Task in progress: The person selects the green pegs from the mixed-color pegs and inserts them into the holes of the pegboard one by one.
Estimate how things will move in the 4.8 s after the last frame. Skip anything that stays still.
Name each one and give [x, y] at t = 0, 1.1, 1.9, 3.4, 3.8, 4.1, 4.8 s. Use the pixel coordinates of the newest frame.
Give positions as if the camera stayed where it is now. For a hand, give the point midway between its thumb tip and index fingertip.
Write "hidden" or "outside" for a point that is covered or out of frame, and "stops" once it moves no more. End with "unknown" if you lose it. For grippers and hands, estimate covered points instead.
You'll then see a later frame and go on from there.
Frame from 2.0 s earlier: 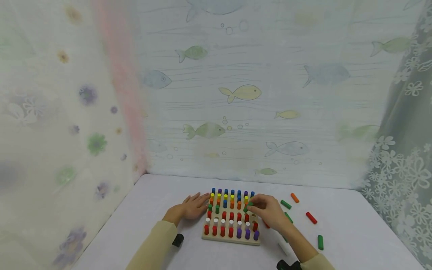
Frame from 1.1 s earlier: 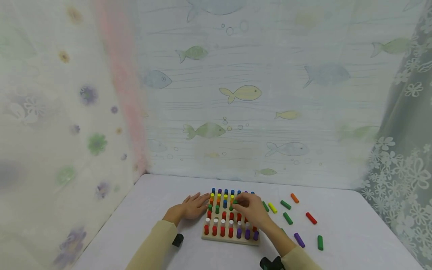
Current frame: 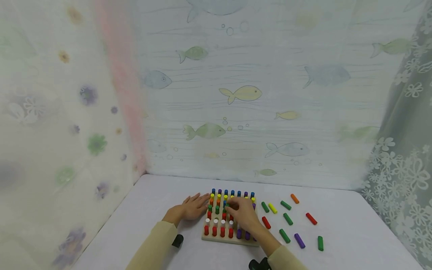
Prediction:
right hand: [223, 205] [222, 209] [244, 207] [290, 207] [300, 209] [308, 216] [317, 236]

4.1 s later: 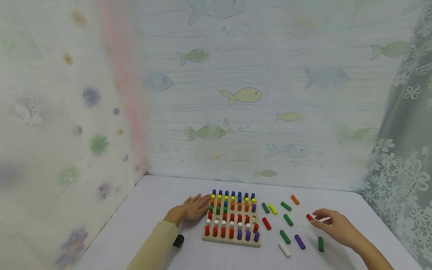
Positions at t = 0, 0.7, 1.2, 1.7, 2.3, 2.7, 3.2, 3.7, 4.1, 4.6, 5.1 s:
green peg: [321, 244] [321, 244] [317, 244] [314, 244] [306, 234] [297, 225] [284, 218] [271, 214] [264, 211] [256, 208] [247, 207]
right hand: [308, 217] [317, 236] [311, 237] [307, 236] [302, 228] [297, 221] [285, 215] [272, 210] [265, 208] [255, 205] [246, 205]

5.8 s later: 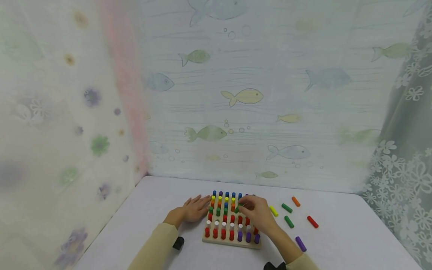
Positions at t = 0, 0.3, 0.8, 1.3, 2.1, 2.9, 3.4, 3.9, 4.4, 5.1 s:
right hand: [236, 205] [234, 206] [232, 208] [231, 210] [229, 212] [237, 208] [247, 206] [263, 205] [279, 205] [287, 203]

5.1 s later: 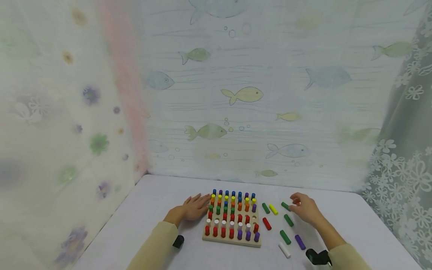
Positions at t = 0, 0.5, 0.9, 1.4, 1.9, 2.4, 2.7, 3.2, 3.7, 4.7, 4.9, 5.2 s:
green peg: [286, 206] [287, 206] [286, 206] [285, 205] [283, 204] [283, 202] [281, 202] [275, 203] [269, 205] [257, 205] [255, 206] [253, 207]
right hand: [287, 202] [287, 205] [286, 207] [285, 207] [283, 205] [282, 202] [280, 202] [274, 202] [268, 203] [255, 203] [253, 203] [250, 204]

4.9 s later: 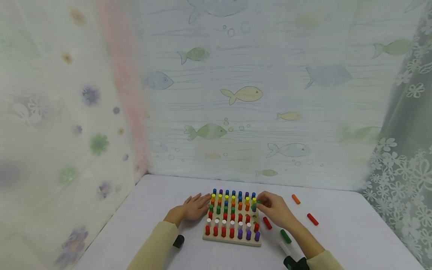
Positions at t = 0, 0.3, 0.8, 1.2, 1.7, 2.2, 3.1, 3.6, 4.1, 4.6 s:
green peg: [256, 205] [253, 207] [248, 210] [244, 211] [242, 212] stops
right hand: [254, 203] [251, 204] [246, 207] [243, 209] [240, 210] [238, 210] [236, 211] [239, 211] [249, 212] [264, 210]

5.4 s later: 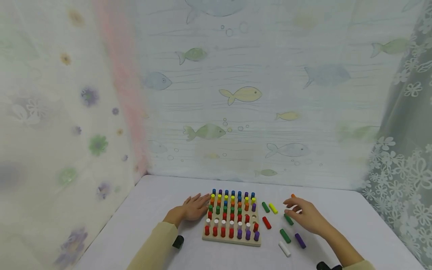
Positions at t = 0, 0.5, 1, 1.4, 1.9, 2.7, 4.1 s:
green peg: [289, 219] [289, 219] [289, 219] [288, 219] [287, 221] [280, 216] [257, 211]
right hand: [281, 208] [288, 211] [285, 214] [283, 216] [281, 216] [277, 210] [255, 205]

